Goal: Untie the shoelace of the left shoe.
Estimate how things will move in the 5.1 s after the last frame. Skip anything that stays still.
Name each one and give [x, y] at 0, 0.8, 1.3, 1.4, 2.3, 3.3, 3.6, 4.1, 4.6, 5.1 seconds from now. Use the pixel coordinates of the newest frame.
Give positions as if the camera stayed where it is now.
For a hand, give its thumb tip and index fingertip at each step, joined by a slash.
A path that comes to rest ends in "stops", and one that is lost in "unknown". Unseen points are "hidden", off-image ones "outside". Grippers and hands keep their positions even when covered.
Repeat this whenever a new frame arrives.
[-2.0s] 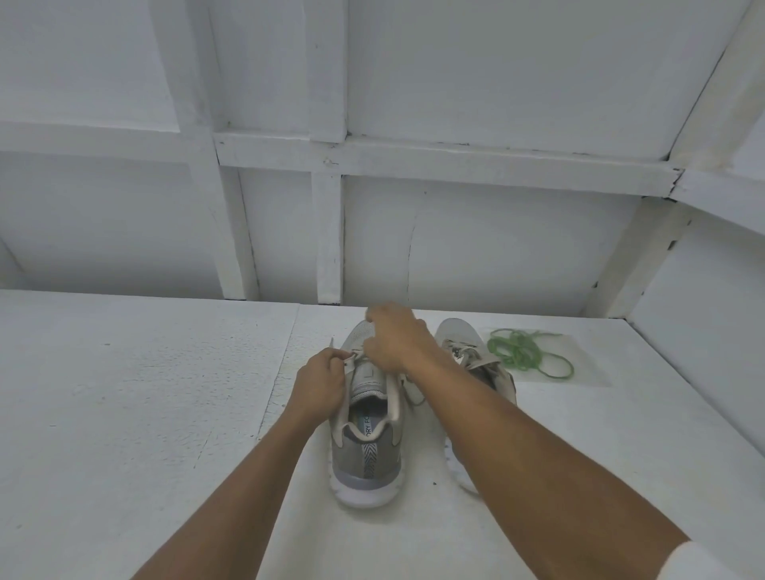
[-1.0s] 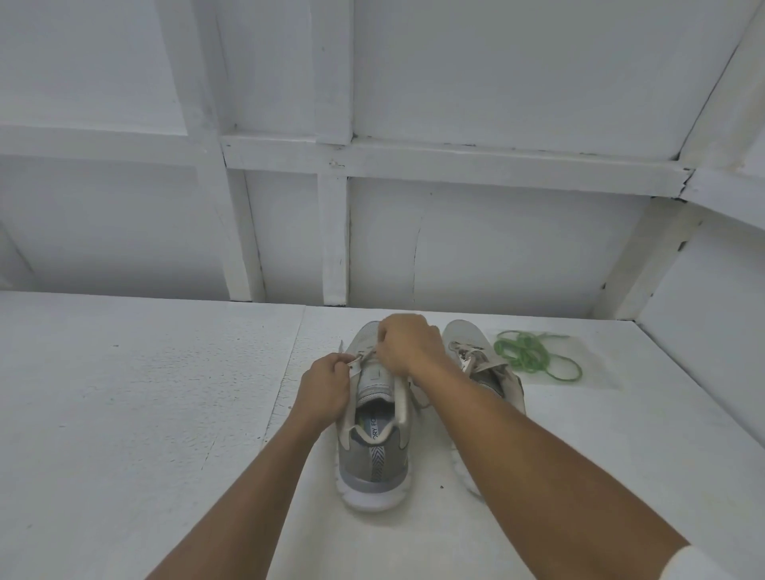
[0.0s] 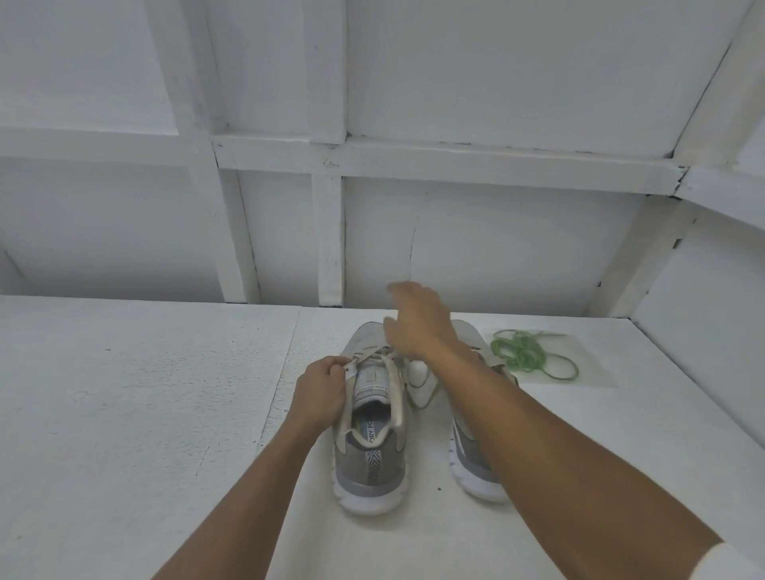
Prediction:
beige shoelace: [392, 353] [411, 353] [387, 353] [391, 355] [394, 353] [394, 355] [371, 347] [391, 354] [355, 342] [347, 353]
left hand: [331, 366]/[350, 361] [331, 366]/[350, 362] [371, 353]/[382, 354] [385, 357]/[385, 359] [387, 350]/[382, 351] [388, 350]/[377, 340] [354, 324]/[342, 322] [383, 357]/[373, 361] [319, 303]/[304, 312] [303, 369]/[292, 372]
right hand: [394, 316]/[391, 296] [438, 311]/[427, 306] [388, 355]/[395, 370] [403, 357]/[398, 369] [417, 361]/[408, 365] [416, 361]/[406, 369] [419, 361]/[408, 371] [418, 360]/[408, 373] [419, 362]/[409, 369] [416, 360]/[407, 366]

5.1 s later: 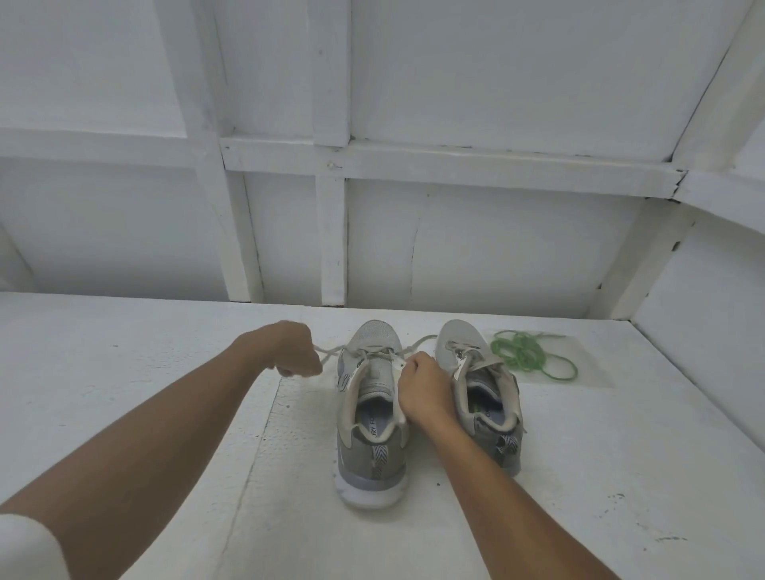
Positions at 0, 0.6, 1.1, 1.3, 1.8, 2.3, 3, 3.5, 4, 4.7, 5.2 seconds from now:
beige shoelace: [349, 350] [369, 351] [364, 352] [386, 344] [389, 335] [377, 350] [382, 351] [365, 352] [390, 347] [387, 342] [407, 334]
left hand: [305, 366]/[295, 368] [374, 349]/[366, 351] [346, 352]/[353, 353] [347, 351]/[355, 352] [346, 354]/[355, 354] [347, 353]/[355, 355] [344, 358]/[350, 364] stops
right hand: [416, 358]/[407, 364] [378, 352]/[364, 345] [375, 350]/[377, 351] [402, 332]/[403, 334] [409, 312]/[411, 306] [385, 338]/[382, 336] [391, 334]/[384, 335] [373, 349]/[365, 347] [399, 324]/[395, 310] [398, 329]/[400, 338] [441, 310]/[445, 296]

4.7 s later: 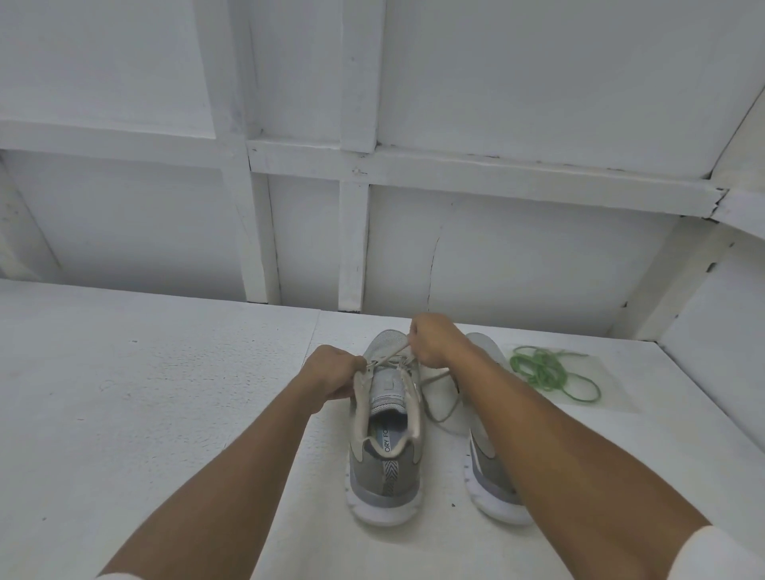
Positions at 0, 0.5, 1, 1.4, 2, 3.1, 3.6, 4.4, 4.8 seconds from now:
beige shoelace: [404, 353] [425, 345] [430, 353] [405, 357] [420, 354] [411, 359] [391, 357] [391, 358] [402, 359]
left hand: [360, 369]/[360, 377] [362, 369]/[361, 375] [368, 367]/[369, 369] [393, 362]/[392, 362] [404, 368]/[400, 365] [380, 348]/[368, 354] [378, 335]/[367, 337] [371, 340]/[366, 323] [379, 346]/[368, 353]
right hand: [417, 340]/[417, 349] [461, 323]/[466, 309] [463, 324]/[458, 326] [396, 375]/[407, 383] [424, 375]/[411, 382] [426, 377]/[413, 384] [429, 378]/[419, 375] [425, 379]/[415, 387] [426, 380]/[413, 388]

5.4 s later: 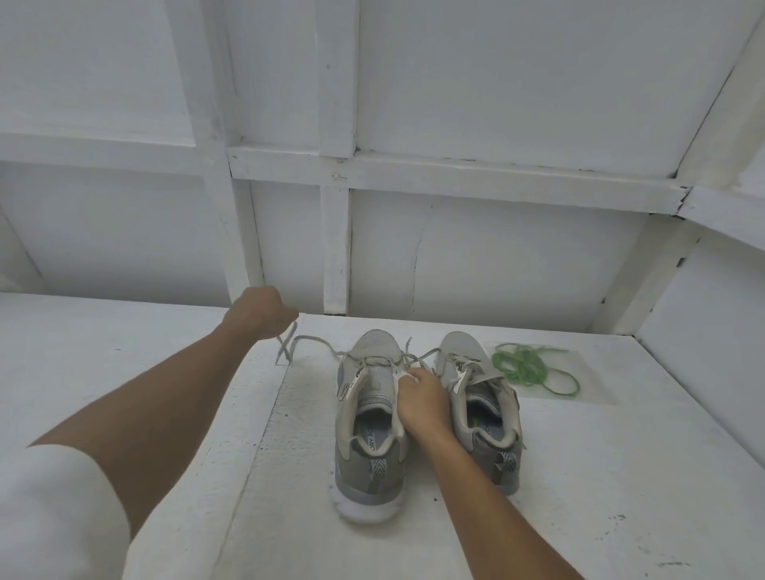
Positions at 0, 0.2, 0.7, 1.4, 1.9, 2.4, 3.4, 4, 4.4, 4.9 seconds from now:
beige shoelace: [335, 350] [332, 350] [383, 358] [406, 348] [406, 350] [392, 359] [411, 349] [411, 352] [412, 350] [432, 339]
left hand: [289, 312]/[275, 322] [290, 339]/[272, 348] [367, 342]/[351, 362] [356, 364]/[346, 364] [361, 362]/[351, 363] [358, 360]/[352, 367] [355, 365]/[352, 369] [355, 366]/[353, 369] [356, 366]/[353, 370] [394, 275]/[386, 289]
right hand: [413, 376]/[402, 375] [405, 376]/[394, 384] [400, 340]/[390, 339] [456, 307]/[442, 303] [430, 330]/[419, 320] [407, 351]/[398, 352] [427, 325]/[418, 299] [425, 337]/[410, 318] [433, 334]/[417, 334] [465, 260]/[457, 261]

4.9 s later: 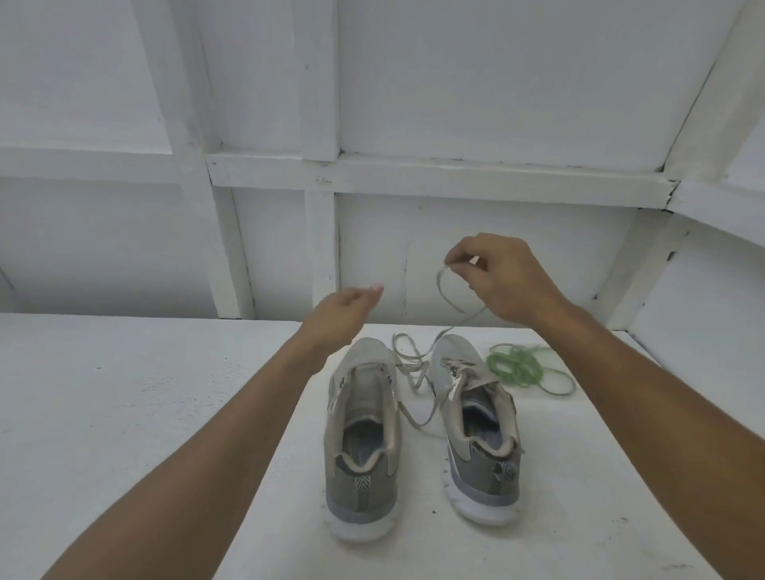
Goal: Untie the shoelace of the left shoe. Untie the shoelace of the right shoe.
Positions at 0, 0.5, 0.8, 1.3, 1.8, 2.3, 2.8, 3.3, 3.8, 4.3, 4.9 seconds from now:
beige shoelace: [424, 347] [428, 351] [440, 342] [469, 346] [473, 385] [473, 366] [472, 362] [454, 329] [476, 395] [474, 370] [500, 387]
left hand: [383, 282]/[375, 296] [418, 220]/[444, 280] [445, 306]/[453, 358] [463, 313]/[471, 379] [460, 269]/[522, 407] [455, 237]/[513, 378] [426, 221]/[508, 361] [463, 244]/[471, 317] [487, 313]/[472, 419] [476, 312]/[459, 392] [526, 337]/[478, 389]
right hand: [455, 264]/[447, 265] [438, 291]/[427, 280] [464, 310]/[460, 323] [517, 268]/[504, 288] [503, 286]/[500, 311] [495, 283]/[491, 305] [482, 325]/[475, 338] [475, 340]/[454, 313] [482, 362]/[486, 360] [489, 388]/[473, 343] [511, 362]/[501, 354]

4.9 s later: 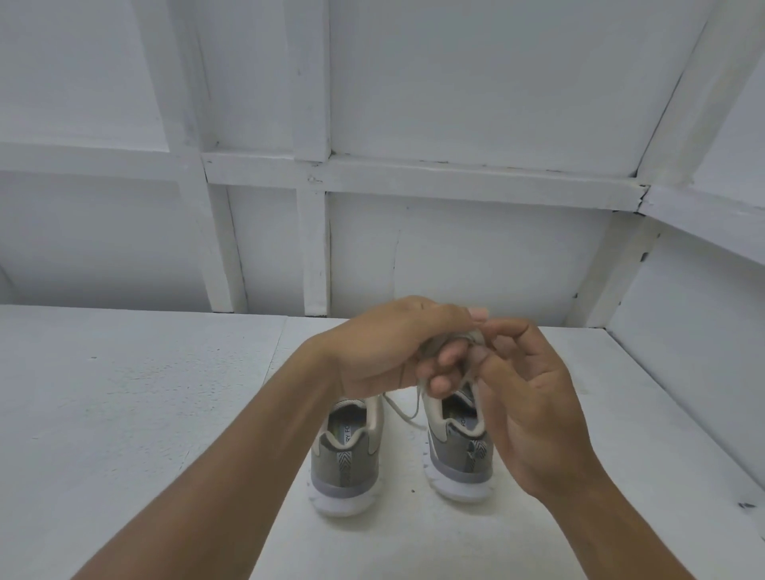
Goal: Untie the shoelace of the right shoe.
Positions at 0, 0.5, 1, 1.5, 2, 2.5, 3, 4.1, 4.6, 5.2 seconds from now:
beige shoelace: [454, 353] [462, 348] [517, 364] [536, 380] [572, 429] [554, 438] [584, 450] stops
beige shoelace: [406, 414] [406, 414] [406, 414] [406, 414] [406, 414] [406, 414] [406, 414] [453, 377] stops
left hand: [486, 317]/[441, 361] [486, 307]/[469, 343] [526, 367]/[511, 350] [543, 395]/[543, 392] [457, 390]/[439, 366] [446, 386]/[442, 393] [442, 405]/[447, 407] [426, 385]/[430, 388] stops
right hand: [473, 340]/[466, 333] [481, 341]/[485, 341] [525, 349]/[528, 344] [522, 363]/[520, 352] [560, 426]/[560, 418] [526, 435]/[546, 406] [478, 404]/[474, 380] [453, 381]/[456, 382] [447, 376]/[440, 367] [463, 377]/[458, 376]

